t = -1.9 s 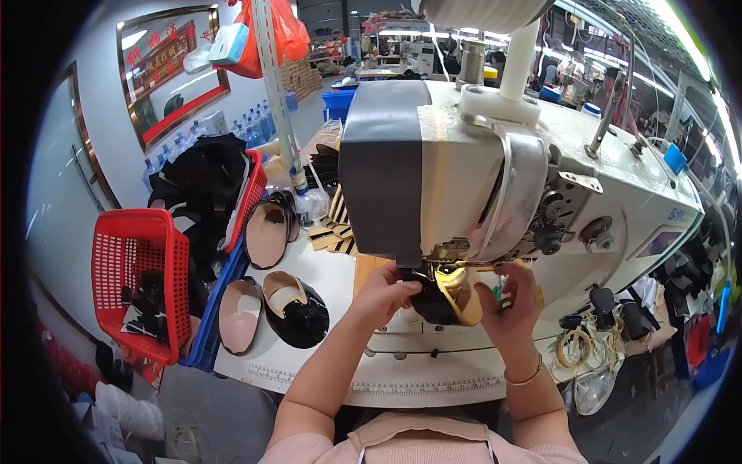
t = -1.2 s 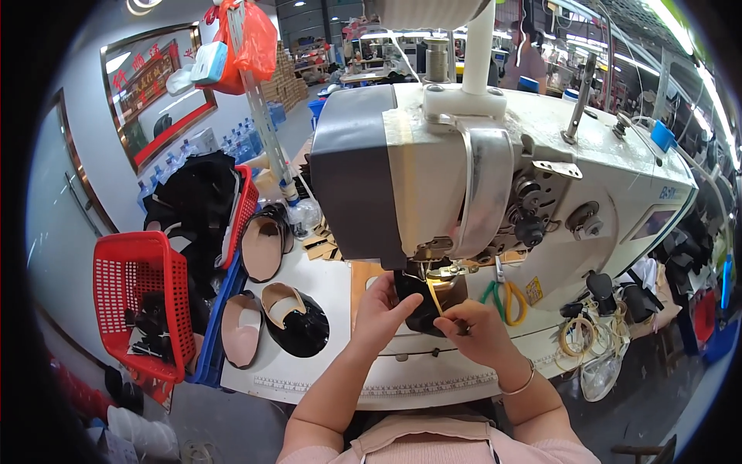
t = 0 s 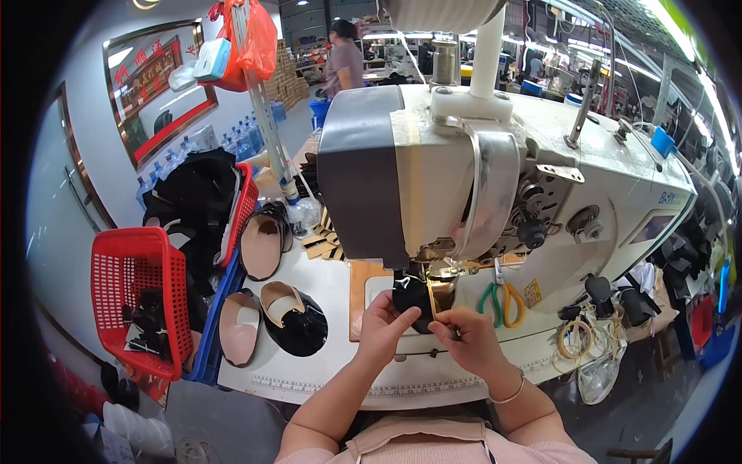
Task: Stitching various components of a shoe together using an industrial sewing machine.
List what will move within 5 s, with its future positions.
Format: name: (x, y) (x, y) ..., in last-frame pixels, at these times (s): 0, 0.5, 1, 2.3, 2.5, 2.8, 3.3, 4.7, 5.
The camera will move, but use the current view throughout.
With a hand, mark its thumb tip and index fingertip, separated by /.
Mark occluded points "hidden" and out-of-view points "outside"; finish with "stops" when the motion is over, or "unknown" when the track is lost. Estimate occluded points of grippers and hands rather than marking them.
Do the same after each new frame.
small dark-handled awl: (453, 332) (452, 318) (453, 319) (457, 324) (466, 324) (479, 323) (451, 337) (453, 316) (452, 321)
left hand: (416, 309)/(408, 293) (414, 293)/(407, 279) (416, 309)/(407, 285) (417, 324)/(423, 313) (417, 325)/(423, 315) (419, 319)/(422, 307) (419, 317)/(413, 304) (413, 282)/(407, 270) (410, 276)/(405, 263)
right hand: (433, 327)/(439, 324) (429, 310)/(432, 309) (431, 313)/(435, 311) (454, 325)/(461, 306) (448, 323)/(452, 308) (444, 320)/(455, 303) (434, 326)/(440, 321) (429, 308)/(444, 302) (437, 306)/(448, 303)

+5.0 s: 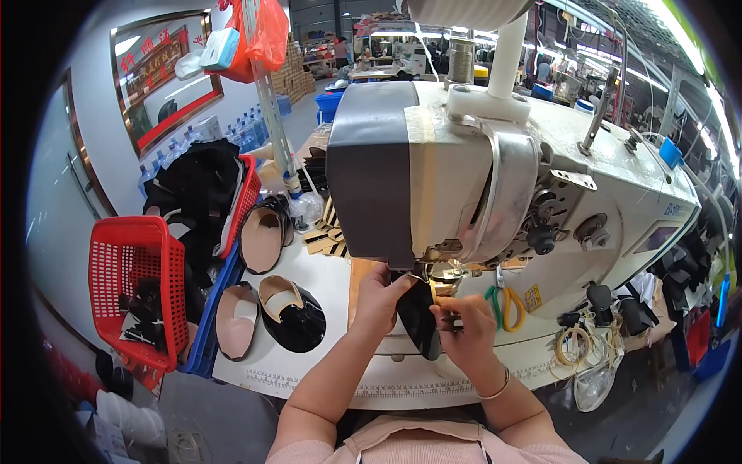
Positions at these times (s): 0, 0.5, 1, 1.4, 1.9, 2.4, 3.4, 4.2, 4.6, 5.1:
black patent shoe upper with tan lining: (420, 314) (433, 316) (402, 361) (225, 322) (233, 325) stops
black patent shoe upper with tan lining: (292, 314) (292, 314) (292, 314) (292, 314) (353, 328) (470, 308) (427, 318) (425, 318) (425, 319) (432, 320)
small dark-handled awl: (454, 322) (483, 305) (541, 364) (489, 365) (442, 361) (512, 298) hidden (440, 307) (445, 303) (476, 310)
left hand: (413, 275)/(408, 261) (410, 296)/(412, 295) (375, 387)/(384, 367) (266, 323)/(253, 312) (337, 330)/(343, 317) (440, 319)/(437, 316) (403, 282)/(397, 281) (404, 284)/(397, 283) (403, 281)/(397, 279) (423, 316)/(424, 303)
right hand: (440, 307)/(451, 305) (487, 273)/(488, 265) (548, 339)/(547, 333) (493, 342)/(487, 337) (427, 361)/(433, 340) (496, 295)/(497, 275) (443, 274)/(452, 271) (442, 291)/(440, 273) (447, 290)/(441, 273) (459, 301)/(468, 297)

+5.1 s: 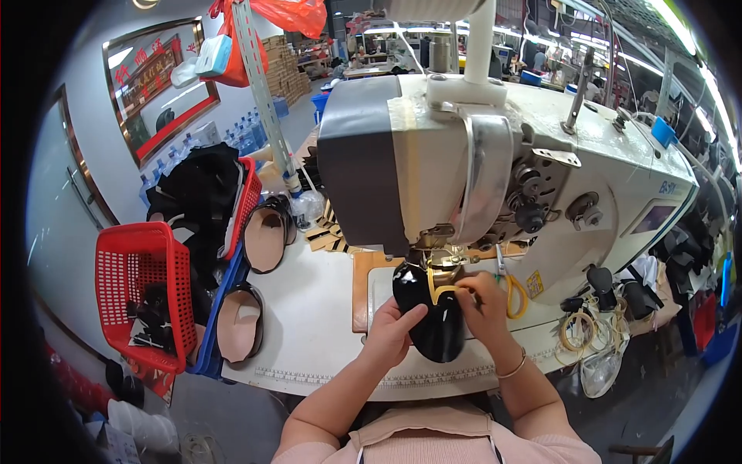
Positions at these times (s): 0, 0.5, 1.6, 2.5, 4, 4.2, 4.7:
black patent shoe upper with tan lining: (431, 311) (432, 305) (436, 306) (439, 300) (417, 299) (416, 298) (425, 295)
small dark-handled awl: (474, 298) hidden hidden (482, 275) (449, 282) (461, 280) (486, 276)
left hand: (421, 307)/(423, 294) (433, 305)/(431, 297) (423, 299)/(422, 288) (419, 281)/(413, 273) (418, 291)/(411, 270) stops
right hand: (457, 290)/(466, 286) (445, 302)/(451, 292) (458, 286)/(460, 284) (456, 272)/(471, 272) (427, 265)/(437, 262) (423, 277)/(430, 271) (465, 272)/(466, 263)

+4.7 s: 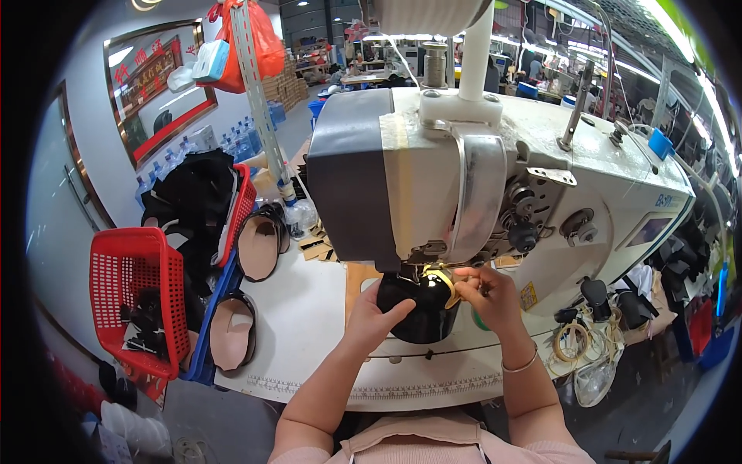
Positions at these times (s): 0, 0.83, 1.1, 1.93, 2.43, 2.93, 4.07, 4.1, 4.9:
black patent shoe upper with tan lining: (419, 306) (416, 301) (418, 301) (421, 301) (420, 301) (423, 298) (410, 298) (410, 298) (401, 295)
small dark-handled awl: (480, 288) hidden hidden hidden hidden hidden (484, 302) (480, 305) hidden
left hand: (412, 302)/(407, 283) (390, 297)/(382, 271) (409, 311)/(381, 279) (400, 301)/(410, 289) (400, 296)/(408, 287) (401, 297)/(407, 287) (385, 293)/(385, 272) (386, 294)/(384, 272) (393, 291)/(378, 267)
right hand: (459, 284)/(461, 275) (460, 310)/(441, 289) (454, 315)/(441, 291) (444, 321)/(440, 295) (447, 311)/(441, 289) (451, 300)/(440, 279) (469, 290)/(478, 277) (466, 295)/(472, 284) (416, 311)/(425, 290)

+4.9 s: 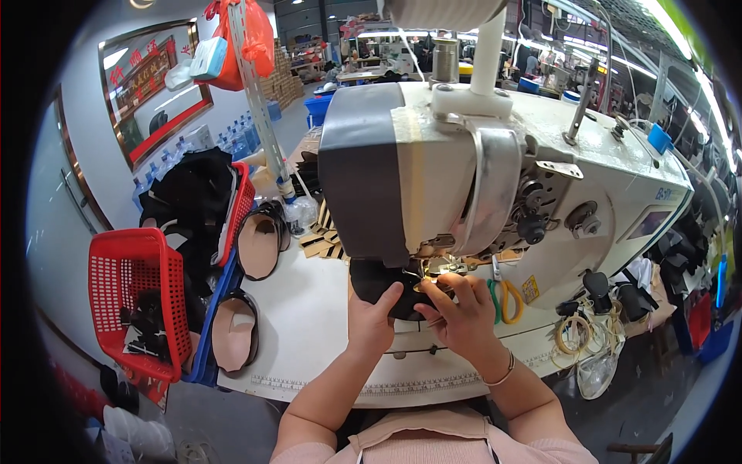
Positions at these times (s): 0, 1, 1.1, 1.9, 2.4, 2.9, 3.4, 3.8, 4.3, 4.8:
small dark-handled awl: hidden (457, 327) (456, 325) (483, 280) hidden hidden hidden hidden (432, 326) (430, 325)
left hand: (398, 286)/(382, 263) (382, 294)/(380, 276) (383, 295)/(380, 277) (396, 306)/(384, 287) (418, 312)/(411, 297) (406, 299)/(398, 281) (397, 288)/(400, 272) (410, 291)/(405, 277) (401, 281)/(400, 268) (413, 280)/(405, 266)
right hand: (421, 305)/(430, 285) (463, 289)/(470, 302) (463, 287)/(470, 300) (461, 274)/(470, 273) (463, 288)/(438, 275) (460, 290)/(442, 274) (456, 299)/(442, 278) (448, 306)/(442, 279) (430, 316)/(437, 285) (431, 315)/(438, 288)

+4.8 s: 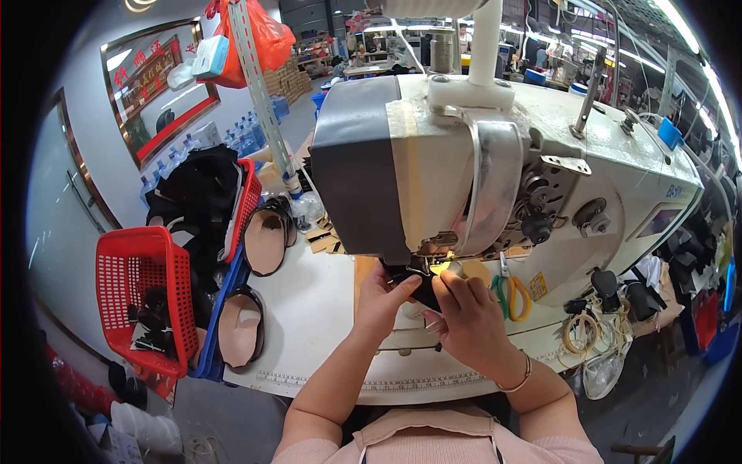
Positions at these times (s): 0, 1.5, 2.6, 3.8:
black patent shoe upper with tan lining: (423, 288) (442, 291) (437, 292) (428, 300)
small dark-handled awl: (432, 324) hidden (486, 290) (460, 320)
right hand: (434, 314)/(441, 286) (700, 199)/(694, 197) (475, 278)/(480, 269) (441, 318)/(446, 317)

